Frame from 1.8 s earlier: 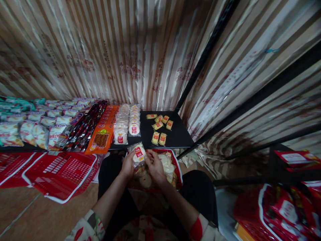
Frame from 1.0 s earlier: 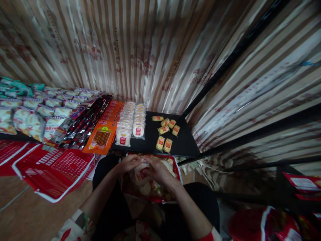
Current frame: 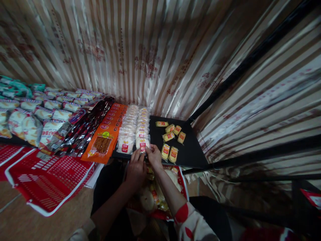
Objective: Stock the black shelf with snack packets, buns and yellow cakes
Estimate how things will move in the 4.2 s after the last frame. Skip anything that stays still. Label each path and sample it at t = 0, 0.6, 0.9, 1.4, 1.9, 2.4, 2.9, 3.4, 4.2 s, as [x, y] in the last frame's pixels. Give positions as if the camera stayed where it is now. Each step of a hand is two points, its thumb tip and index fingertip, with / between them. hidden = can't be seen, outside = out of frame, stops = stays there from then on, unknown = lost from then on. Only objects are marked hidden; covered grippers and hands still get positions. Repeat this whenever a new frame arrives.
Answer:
round white rice cracker packet: [142, 144] [142, 142] [142, 140] stops
round white rice cracker packet: hidden hidden hidden hidden [168, 176] [168, 176] [169, 178] [162, 184] [150, 152]
left hand: [143, 162]/[146, 153] [140, 160]/[144, 149] [141, 157]/[143, 147] [142, 155]/[143, 143] [144, 156]/[144, 146] [152, 192]/[157, 190] [157, 197]/[160, 189] [155, 186]/[156, 184] [140, 166]/[139, 157]
right hand: [146, 146]/[147, 146] [145, 145]/[147, 142] [145, 144]/[147, 140] [144, 142]/[148, 136] [147, 147]/[150, 140] [168, 190]/[169, 181] [174, 183]/[171, 180] [172, 182]/[167, 179] [154, 156]/[153, 153]

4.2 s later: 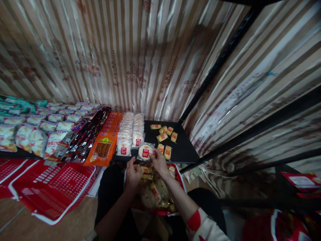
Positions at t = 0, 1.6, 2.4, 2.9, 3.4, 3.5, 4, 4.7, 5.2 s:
round white rice cracker packet: [146, 151] [138, 143] [138, 142] [138, 142] [138, 142] [138, 142] [138, 142] hidden hidden
round white rice cracker packet: hidden [168, 173] [168, 176] [164, 184] [155, 176] [152, 173] [142, 151] [139, 146] [140, 144]
left hand: [138, 165]/[137, 157] [141, 160]/[141, 153] [156, 193]/[160, 186] [157, 188]/[160, 181] [149, 175]/[149, 172] [146, 171]/[146, 169] [139, 161]/[140, 152] [140, 162]/[142, 152] [143, 159]/[143, 148]
right hand: [150, 154]/[149, 152] [146, 155]/[145, 148] [168, 182]/[165, 175] [166, 180]/[165, 181] [159, 176]/[158, 176] [156, 172]/[156, 174] [145, 151]/[146, 153] [144, 143]/[146, 140] [138, 122]/[138, 118]

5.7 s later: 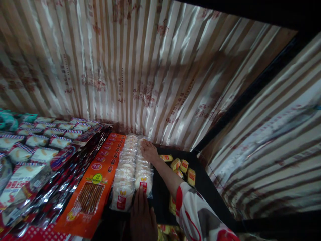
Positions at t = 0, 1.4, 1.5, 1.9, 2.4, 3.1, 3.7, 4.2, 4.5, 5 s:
round white rice cracker packet: hidden outside outside outside outside [145, 196] [142, 192] stops
left hand: [149, 210]/[147, 191] outside outside outside outside [141, 239]/[145, 218] [142, 228]/[146, 208] [141, 227]/[146, 214] outside outside
right hand: [142, 147]/[141, 143] outside outside outside outside [153, 196]/[150, 192] [149, 194]/[151, 182] [156, 212]/[154, 199] outside outside

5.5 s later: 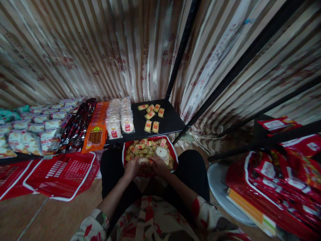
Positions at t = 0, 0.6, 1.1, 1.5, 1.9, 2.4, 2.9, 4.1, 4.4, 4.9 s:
round white rice cracker packet: [144, 163] [139, 154] [132, 134] [128, 130] stops
round white rice cracker packet: [161, 153] [161, 153] [161, 153] [161, 153] [161, 153] [161, 153] [161, 153] [152, 155] [145, 151] [137, 145]
left hand: [137, 161]/[141, 161] [134, 148]/[138, 148] [127, 144]/[128, 136] [128, 144]/[130, 136] [128, 143]/[130, 136] [129, 141]/[130, 133] [130, 144]/[132, 137] [148, 160]/[149, 153] [140, 153]/[143, 152] [131, 144]/[134, 142]
right hand: [152, 163]/[148, 159] [143, 152]/[141, 151] [135, 133]/[135, 134] [132, 129]/[133, 130] [132, 131]/[134, 124] [131, 129]/[134, 123] [142, 140]/[140, 139] [155, 149]/[154, 151] [149, 143]/[147, 150] [138, 145]/[138, 141]

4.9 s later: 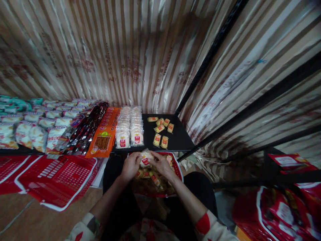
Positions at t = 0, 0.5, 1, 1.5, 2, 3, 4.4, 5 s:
round white rice cracker packet: [146, 159] [139, 145] [138, 142] [138, 140] [135, 137] stops
left hand: [140, 157]/[142, 154] [134, 152]/[134, 143] [135, 156]/[138, 149] [136, 155]/[139, 148] [137, 156]/[139, 146] [127, 138]/[119, 131] [136, 140]/[128, 130] [135, 140]/[129, 131]
right hand: [148, 159]/[147, 154] [141, 145]/[141, 146] [141, 143]/[142, 141] [142, 143]/[144, 140] [137, 137]/[138, 129] [136, 137]/[141, 129] [142, 129]/[146, 124] unknown

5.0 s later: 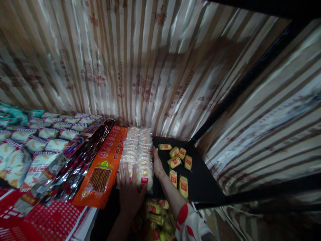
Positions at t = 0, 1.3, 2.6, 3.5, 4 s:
left hand: [143, 181]/[136, 166] [142, 179]/[136, 165] [139, 218]/[145, 212] [143, 222]/[147, 223] outside/[157, 239]

